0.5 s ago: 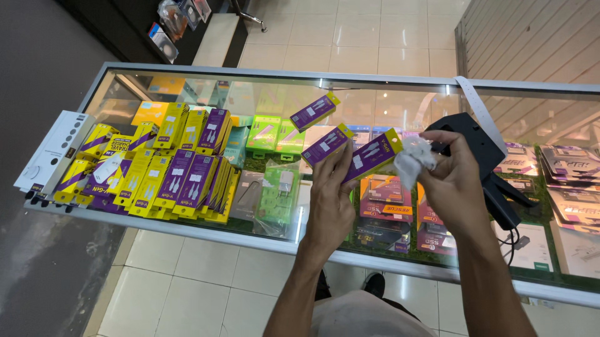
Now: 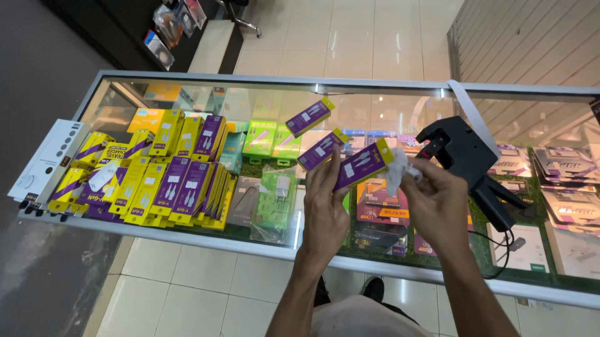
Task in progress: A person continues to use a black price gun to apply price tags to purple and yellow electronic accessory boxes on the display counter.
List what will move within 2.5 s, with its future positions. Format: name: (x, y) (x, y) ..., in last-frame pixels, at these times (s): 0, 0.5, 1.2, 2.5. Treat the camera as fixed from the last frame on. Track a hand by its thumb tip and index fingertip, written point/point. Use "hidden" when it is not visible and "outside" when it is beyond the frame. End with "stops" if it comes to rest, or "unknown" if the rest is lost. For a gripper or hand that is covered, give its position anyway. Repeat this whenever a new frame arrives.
purple and yellow cable box: (362, 165) (364, 170) (370, 175) (380, 172)
crumpled white tissue: (399, 169) (405, 163) (385, 147) (408, 188)
left hand: (343, 187)/(335, 146) (351, 191)/(328, 147) (363, 195)/(333, 159) (364, 190)/(364, 169)
right hand: (397, 173)/(392, 159) (406, 171)/(409, 151) (390, 159)/(382, 141) (399, 186)/(394, 170)

